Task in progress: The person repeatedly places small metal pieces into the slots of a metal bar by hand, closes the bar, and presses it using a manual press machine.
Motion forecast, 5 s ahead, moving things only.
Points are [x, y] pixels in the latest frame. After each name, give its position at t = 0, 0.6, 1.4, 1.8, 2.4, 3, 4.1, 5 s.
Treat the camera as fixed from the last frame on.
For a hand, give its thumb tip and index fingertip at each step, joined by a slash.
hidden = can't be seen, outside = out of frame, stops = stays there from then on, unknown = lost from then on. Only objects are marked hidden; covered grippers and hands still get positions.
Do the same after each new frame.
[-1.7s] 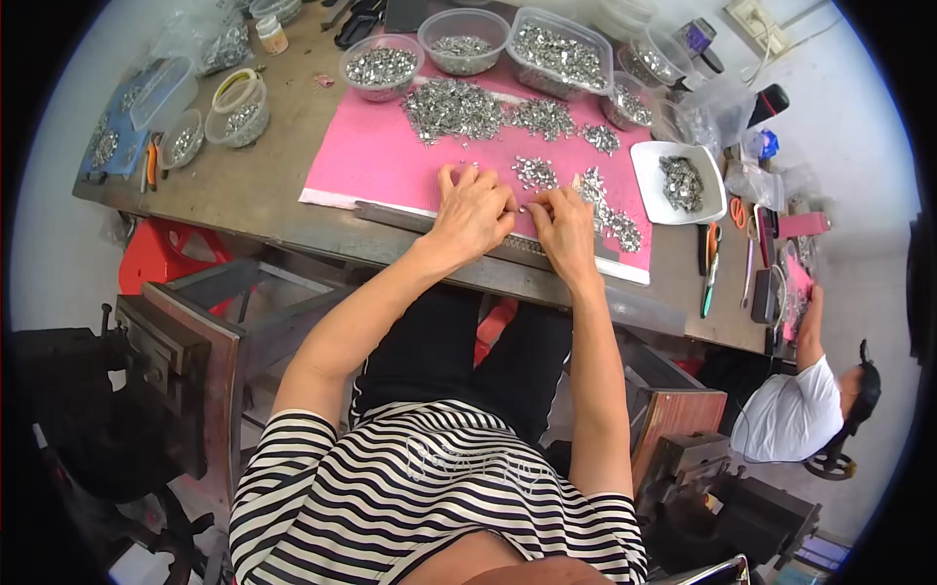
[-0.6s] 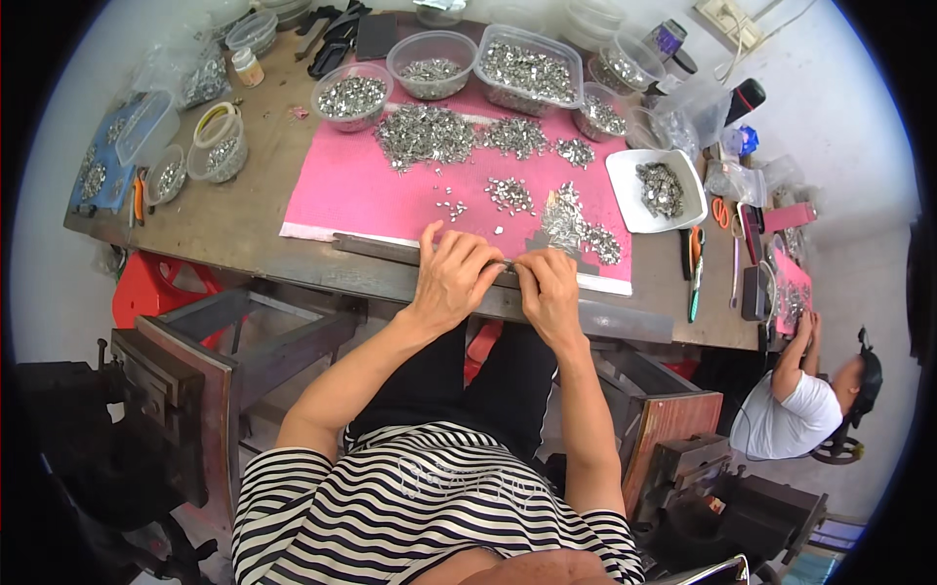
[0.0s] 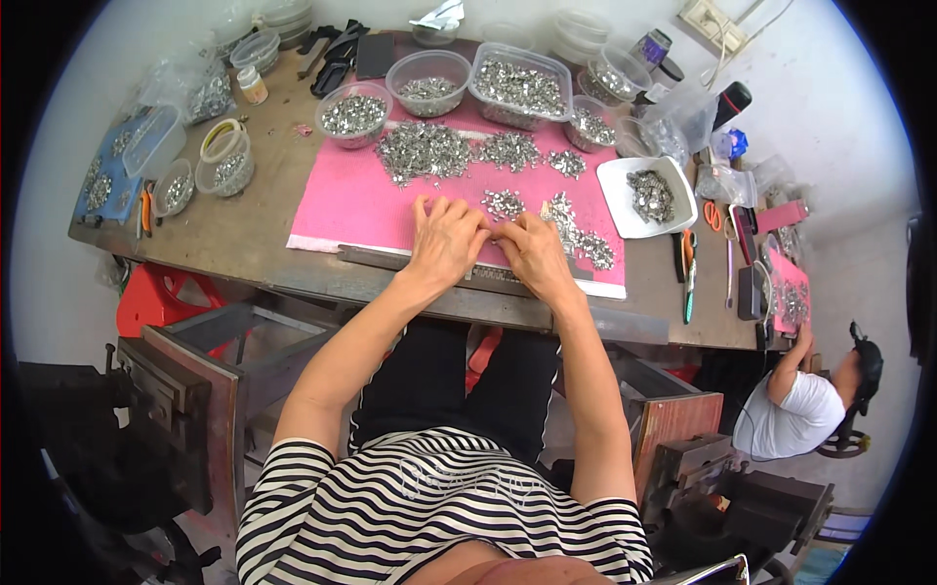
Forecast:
slotted dark metal bar: [495, 275] [495, 275] [495, 275] [495, 275] [495, 275] [478, 275] [538, 297] [507, 293]
left hand: [485, 233]/[481, 227] [488, 241]/[485, 238] [508, 272]/[506, 264] [508, 275]/[508, 266] [497, 272]/[505, 262] [363, 270]/[355, 243] [498, 288]/[511, 270] [497, 302]/[504, 280]
right hand: [502, 240]/[499, 234] [523, 275]/[526, 272] [533, 272]/[537, 266] [539, 242]/[542, 239] [535, 271]/[535, 267] [529, 275]/[534, 266] [549, 295]/[548, 298] [597, 207]/[596, 204]

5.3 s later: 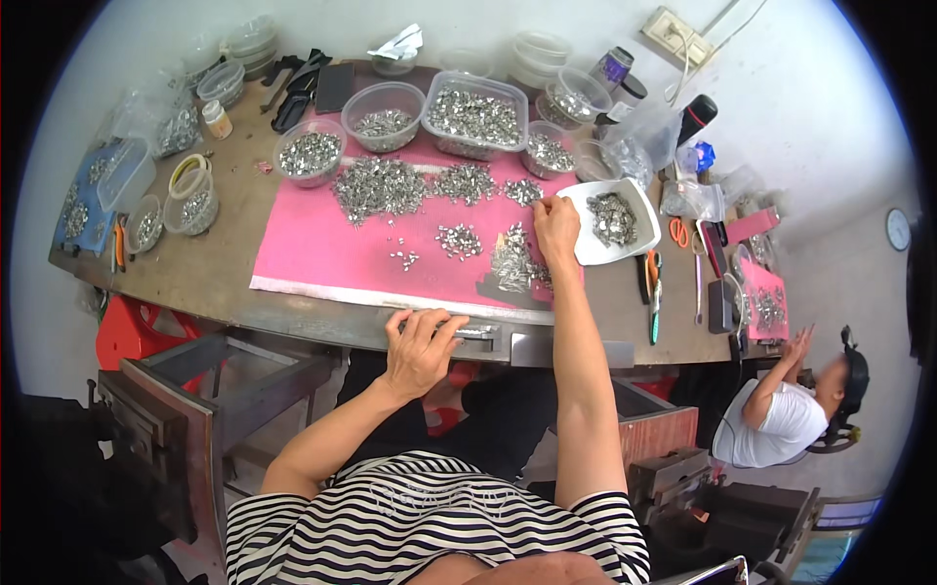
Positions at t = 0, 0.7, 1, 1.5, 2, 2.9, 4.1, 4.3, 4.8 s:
left hand: [455, 340]/[463, 317] [458, 339]/[465, 313] [456, 335]/[462, 307] [454, 340]/[464, 315] [458, 203]/[458, 202] [442, 189]/[443, 187] [464, 323]/[462, 318] [466, 326]/[465, 320] [469, 329]/[468, 322]
right hand: [538, 201]/[541, 202] [496, 324]/[498, 319] [492, 327]/[494, 323] [493, 334]/[492, 324] [493, 197]/[492, 195] [454, 267]/[454, 266] [482, 329]/[485, 324] [484, 330]/[484, 325] [505, 312]/[506, 307]

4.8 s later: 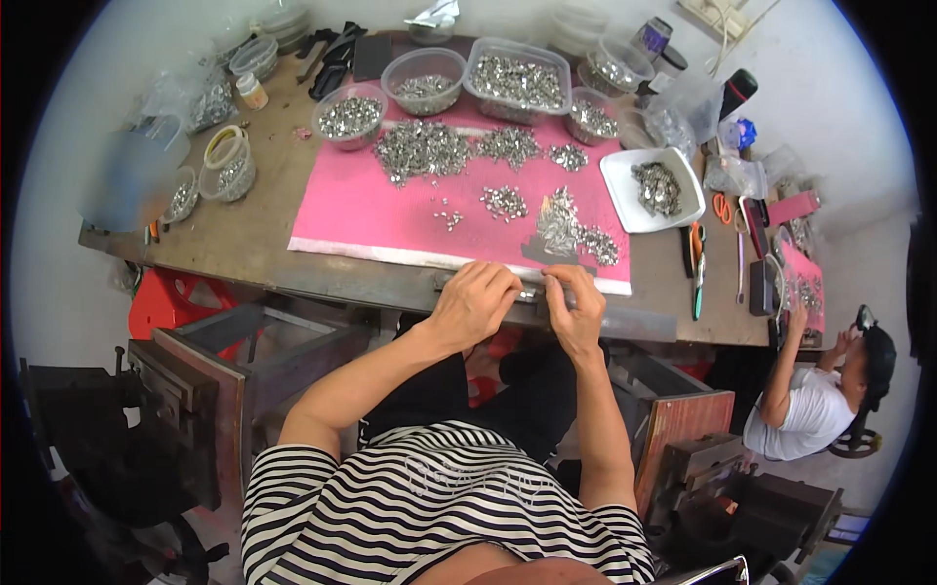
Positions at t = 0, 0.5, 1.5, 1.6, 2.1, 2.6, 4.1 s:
left hand: [513, 293]/[512, 286] [511, 303]/[515, 281] [507, 301]/[512, 270] [506, 302]/[512, 269] [537, 258]/[552, 247] [527, 254]/[528, 245] [507, 288]/[514, 275]
right hand: [550, 278]/[551, 272] [516, 170]/[528, 169] [522, 291]/[524, 287] [521, 294]/[521, 288] [576, 277]/[577, 268] [573, 273]/[572, 268] [539, 279]/[542, 278]

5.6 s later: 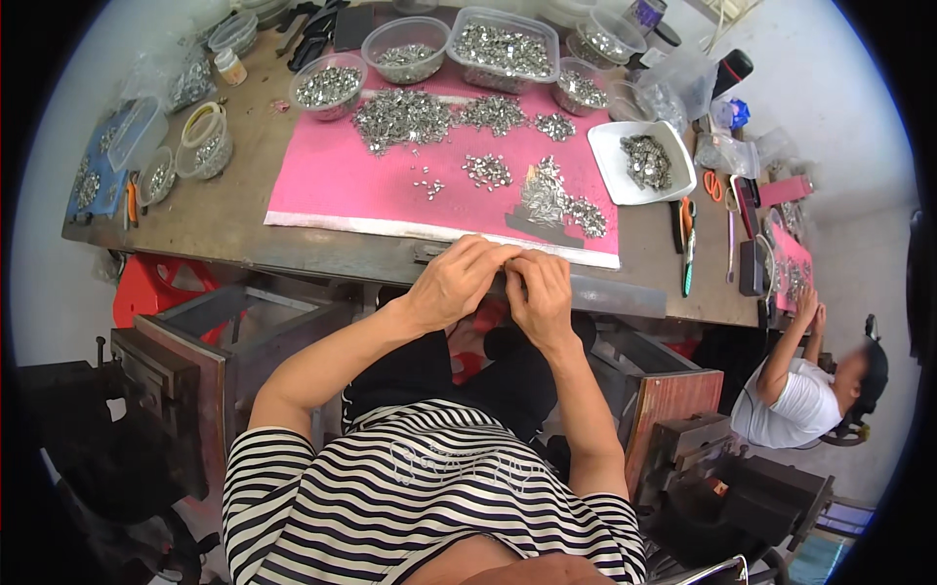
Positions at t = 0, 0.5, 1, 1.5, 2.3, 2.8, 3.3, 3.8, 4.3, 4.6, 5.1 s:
left hand: [493, 272]/[515, 250] [484, 273]/[496, 253] [483, 273]/[494, 248] [486, 273]/[494, 247] [430, 213]/[433, 196] [426, 153]/[421, 148] [447, 198]/[446, 197] [460, 214]/[456, 210] [450, 253]/[449, 247] stops
right hand: [513, 269]/[514, 262] [525, 211]/[534, 208] [531, 235]/[530, 230] [514, 259]/[511, 257] [511, 247]/[511, 240] [439, 138]/[439, 123] [474, 182]/[478, 175] [503, 215]/[503, 206] [480, 255]/[482, 248] [477, 261]/[478, 252] [473, 264]/[472, 255]

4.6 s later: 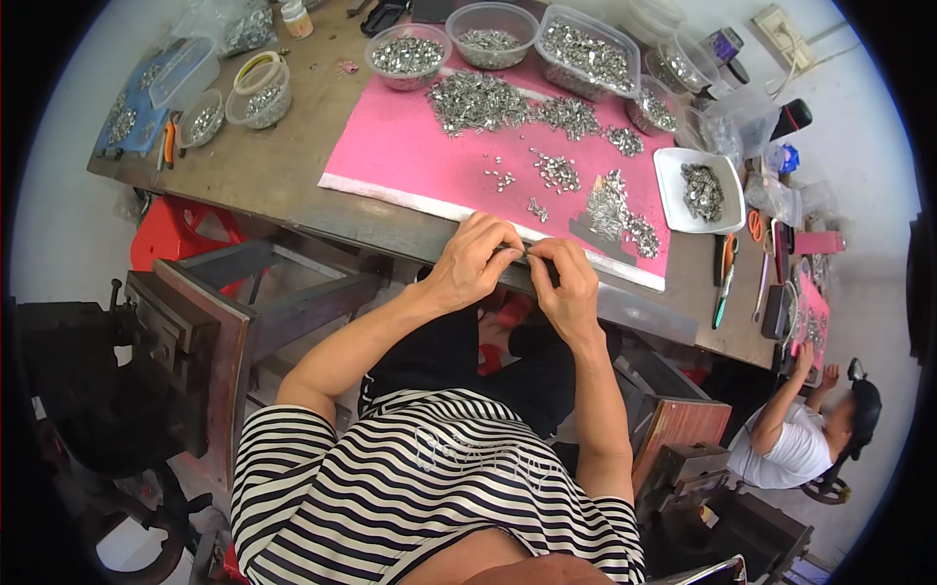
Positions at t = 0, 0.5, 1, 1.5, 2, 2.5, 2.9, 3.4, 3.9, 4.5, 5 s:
left hand: [513, 252]/[512, 247] [512, 251]/[512, 245] [517, 254]/[514, 249] [522, 213]/[527, 202] [528, 200]/[525, 194] [501, 206]/[504, 201] [512, 225]/[511, 220] [524, 258]/[522, 250] [515, 266]/[524, 247] [514, 234]/[517, 221] [523, 207]/[524, 200]
right hand: [533, 260]/[537, 251] [530, 262]/[531, 253] [561, 232]/[560, 223] [554, 208]/[554, 201] [555, 212]/[561, 205] [560, 227]/[567, 220] [556, 227]/[563, 220] [551, 255]/[555, 253] [539, 260]/[544, 255] [544, 264]/[544, 255] [547, 207]/[545, 198]

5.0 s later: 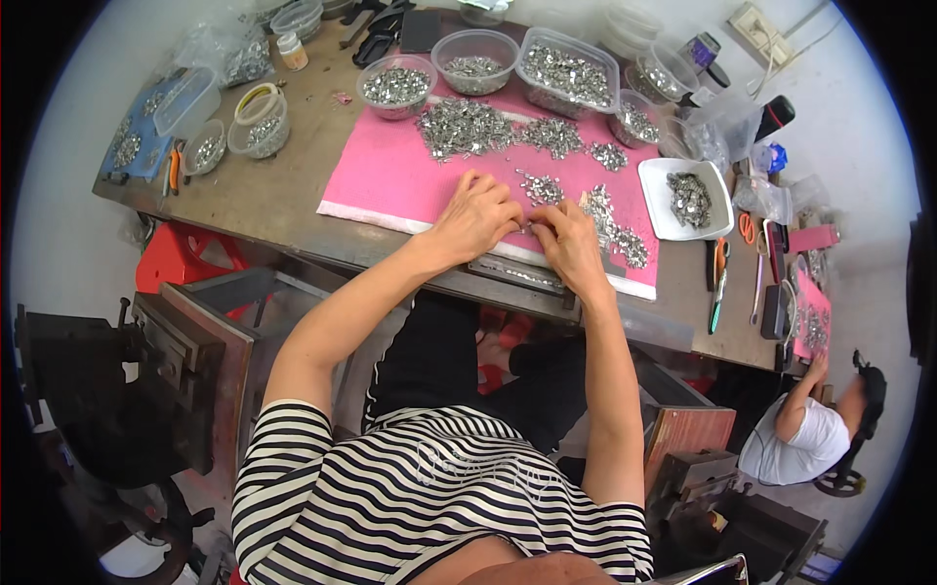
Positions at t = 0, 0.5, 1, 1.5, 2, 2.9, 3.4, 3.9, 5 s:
slotted dark metal bar: [515, 275] [515, 275] [515, 275] [515, 275] [515, 275] [515, 275] [515, 275] [517, 299] [728, 502]
left hand: [514, 226]/[514, 219] [513, 224]/[512, 219] [519, 271]/[519, 265] [524, 278]/[525, 270] [517, 270]/[520, 260] [517, 230]/[516, 221] [521, 290]/[525, 260] [519, 283]/[520, 251] [706, 446]/[719, 443]
right hand: [537, 225]/[535, 216] [552, 247]/[554, 244] [545, 278]/[550, 274] [543, 281]/[547, 275] [540, 234]/[538, 226] [530, 233]/[531, 228] [548, 277]/[551, 274] [551, 288]/[558, 268] [659, 499]/[670, 511]

